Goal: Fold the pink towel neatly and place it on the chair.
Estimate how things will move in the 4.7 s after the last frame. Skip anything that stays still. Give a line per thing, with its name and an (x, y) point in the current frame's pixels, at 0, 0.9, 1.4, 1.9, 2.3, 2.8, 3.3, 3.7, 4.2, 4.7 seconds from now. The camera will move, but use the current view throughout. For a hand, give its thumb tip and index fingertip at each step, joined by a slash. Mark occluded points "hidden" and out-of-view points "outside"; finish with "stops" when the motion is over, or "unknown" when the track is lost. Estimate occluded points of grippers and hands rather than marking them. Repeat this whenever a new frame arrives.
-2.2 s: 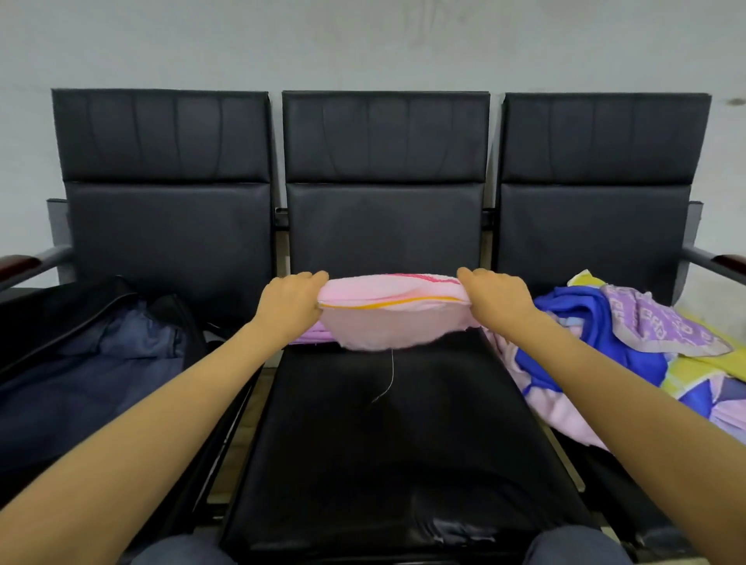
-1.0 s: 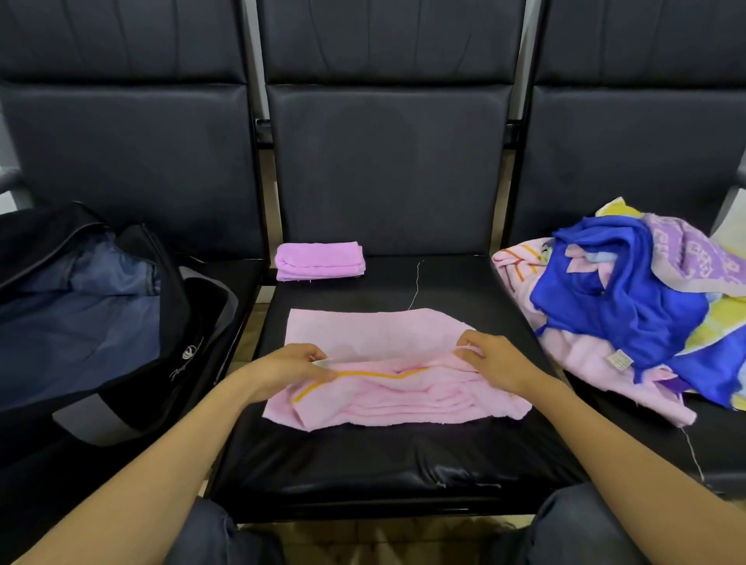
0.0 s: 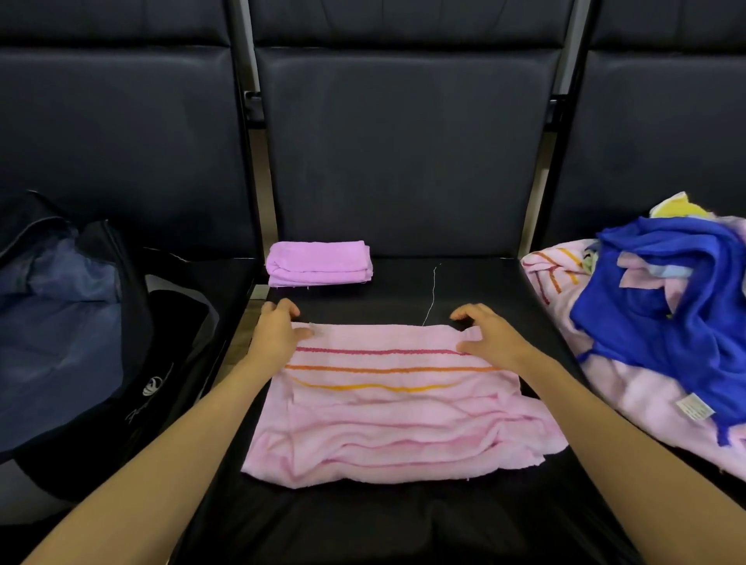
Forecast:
pink striped towel: (394, 404) (403, 400) (434, 326) (445, 346) (428, 273) (413, 416) (409, 407) (406, 408) (397, 383) (418, 387)
left hand: (310, 327)/(296, 312) (286, 325)/(280, 331) (251, 205)/(252, 195) (224, 142)/(215, 148) (220, 128)/(218, 145) (268, 353)/(259, 361) (300, 336)/(298, 343) (322, 366)/(297, 345) (318, 357)/(271, 339) (347, 321)/(356, 300)
right hand: (458, 347)/(449, 323) (495, 358)/(495, 340) (628, 217)/(632, 203) (716, 147)/(691, 149) (672, 143)/(653, 138) (572, 363)/(560, 348) (524, 361)/(526, 355) (511, 354)/(517, 346) (485, 351)/(489, 330) (468, 367)/(464, 352)

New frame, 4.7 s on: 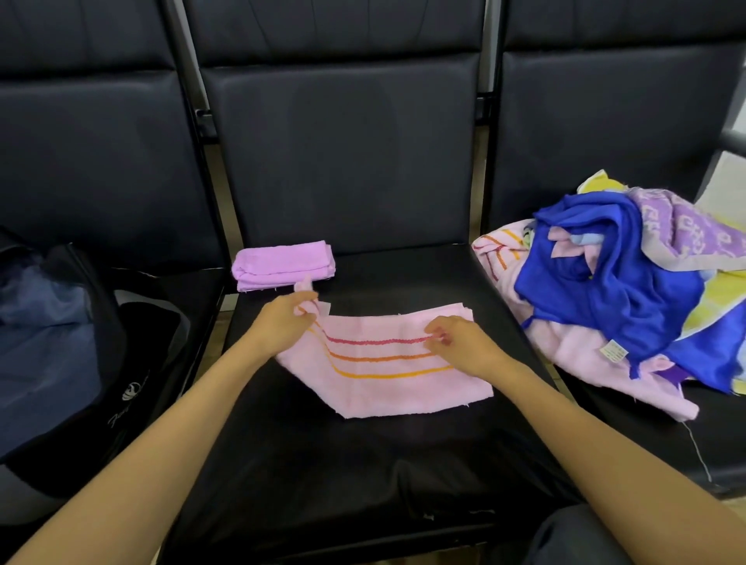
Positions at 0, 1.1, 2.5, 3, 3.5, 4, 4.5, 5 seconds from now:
pink striped towel: (382, 365) (432, 360) (361, 349) (360, 341) (369, 336) (365, 328) (291, 231) (279, 248)
left hand: (311, 311)/(319, 292) (407, 348)/(381, 348) (330, 334)/(322, 295) (325, 361)/(323, 304) (329, 353)/(329, 332) (327, 317)/(330, 320) (260, 230)/(259, 236) (253, 251)/(237, 254)
right hand: (425, 342)/(423, 330) (465, 339)/(478, 311) (390, 325)/(383, 301) (391, 357)/(383, 306) (396, 334)/(401, 309) (391, 310)/(387, 309) (318, 222)/(342, 212) (304, 242)/(325, 232)

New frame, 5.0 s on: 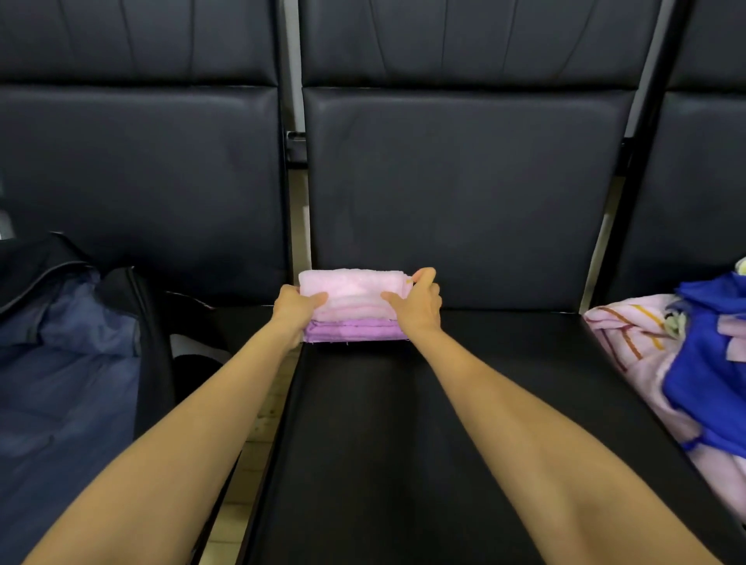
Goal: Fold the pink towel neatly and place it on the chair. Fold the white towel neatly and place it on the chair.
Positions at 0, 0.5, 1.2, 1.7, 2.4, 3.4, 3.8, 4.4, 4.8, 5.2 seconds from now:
white towel with purple pattern: outside outside outside outside outside (513, 503) (500, 369) (469, 505) (459, 497) (458, 495)
left hand: (325, 294)/(305, 294) (318, 324)/(332, 306) (739, 417)/(735, 399) outside outside (347, 351)/(348, 351) (337, 346)/(348, 346) (335, 439)/(338, 437) (333, 427)/(320, 418) (341, 425)/(317, 445)
right hand: (386, 292)/(412, 283) (422, 333)/(400, 296) outside outside outside (700, 386)/(699, 380) (676, 365)/(645, 354) (614, 477)/(615, 485) (595, 459)/(597, 458) (602, 468)/(603, 472)

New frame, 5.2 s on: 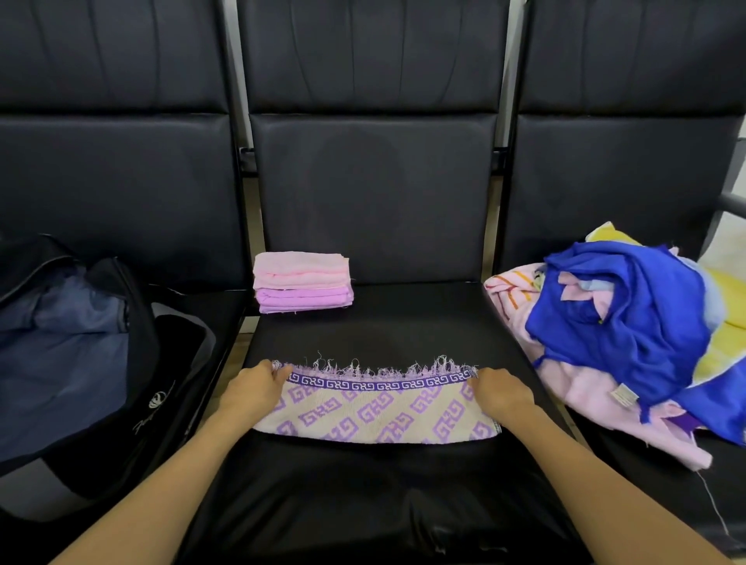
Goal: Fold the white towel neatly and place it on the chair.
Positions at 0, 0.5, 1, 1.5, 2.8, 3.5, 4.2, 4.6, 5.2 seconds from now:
white towel with purple pattern: (375, 407) (378, 405) (375, 409) (402, 408) (436, 400) (398, 367) (396, 364) (377, 332) (300, 246)
left hand: (288, 365)/(271, 383) (277, 372)/(267, 380) (295, 386)/(277, 381) (349, 355)/(364, 340) (419, 387)/(426, 381) (359, 350)/(346, 326) (365, 366)/(358, 354) (336, 328)/(323, 317) (251, 247)/(264, 241)
right hand: (476, 380)/(481, 385) (481, 383)/(485, 378) (432, 410)/(428, 403) (449, 383)/(445, 391) (466, 391)/(466, 399) (445, 362)/(441, 330) (430, 360)/(432, 349) (422, 323)/(428, 313) (331, 245)/(329, 242)

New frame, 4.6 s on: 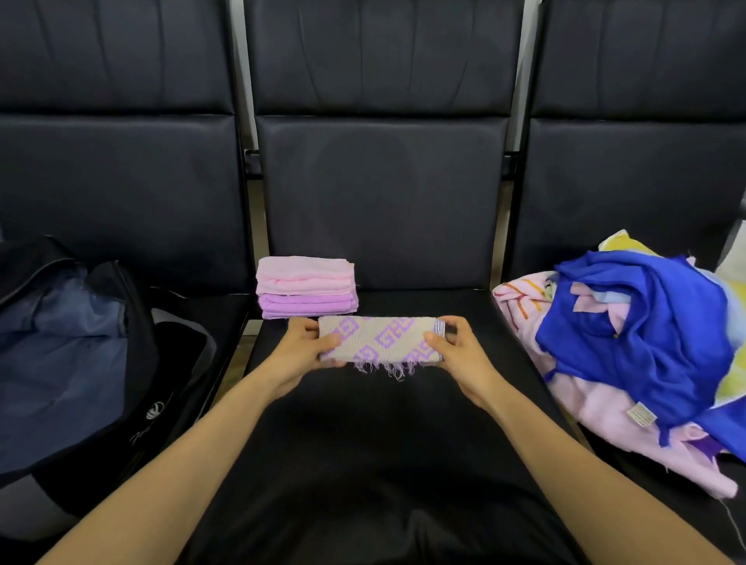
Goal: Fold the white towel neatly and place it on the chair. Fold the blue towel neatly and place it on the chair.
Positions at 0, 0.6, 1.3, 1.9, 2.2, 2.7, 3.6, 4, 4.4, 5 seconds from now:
white towel with purple pattern: (381, 341) (304, 251) (313, 256) (302, 256) stops
royal blue towel: (641, 335) (641, 335) (641, 335) (641, 335) (603, 330) (583, 334) (390, 368) (403, 363) (413, 353) (397, 375)
left hand: (339, 338)/(326, 326) (254, 251)/(267, 245) (283, 260)/(294, 248) (567, 335)/(579, 326) (622, 354)/(626, 341) (638, 284)/(632, 296) (413, 350)/(396, 318) (368, 346)/(365, 344) (320, 357)/(311, 372) (278, 314)/(288, 309)
right hand: (428, 334)/(435, 324) (335, 250)/(334, 247) (382, 262)/(378, 251) (636, 337)/(637, 330) (671, 353)/(668, 341) (670, 295)/(661, 298) (457, 324)/(436, 285) (455, 300)/(455, 263) (518, 289)/(515, 286) (490, 323)/(482, 322)

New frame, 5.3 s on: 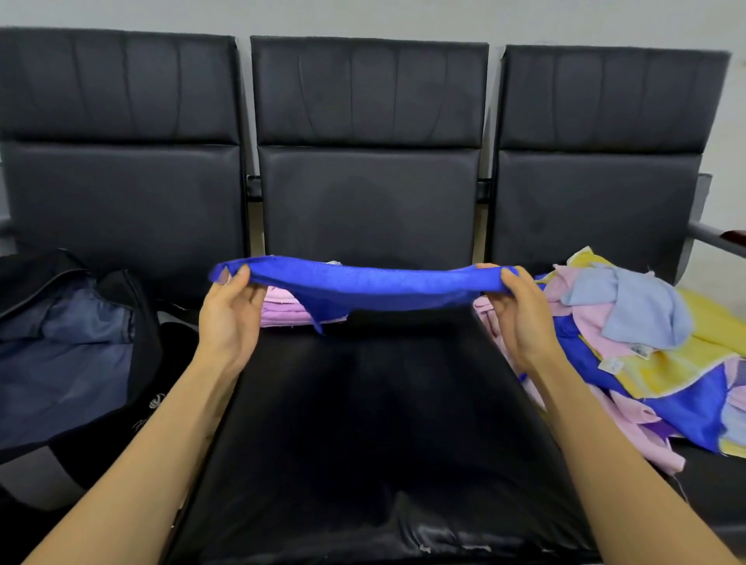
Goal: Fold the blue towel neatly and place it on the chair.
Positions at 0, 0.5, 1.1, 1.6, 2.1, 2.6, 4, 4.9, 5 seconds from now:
royal blue towel: (367, 287) (381, 407) (384, 417) (372, 405) (374, 407) (364, 404) (363, 402) (406, 411) (413, 413)
left hand: (248, 267)/(253, 261) (283, 366)/(280, 381) (305, 363)/(303, 381) (270, 347)/(270, 363) (278, 372)/(268, 349) (290, 393)/(252, 374) (269, 381)/(249, 402) (403, 363)/(404, 337) (429, 367)/(431, 344)
right hand: (499, 275)/(481, 271) (473, 398)/(483, 399) (449, 371)/(451, 372) (448, 346)/(454, 346) (459, 349)/(462, 335) (394, 388)/(391, 385) (368, 435)/(356, 408) (442, 355)/(433, 378) (449, 352)/(436, 376)

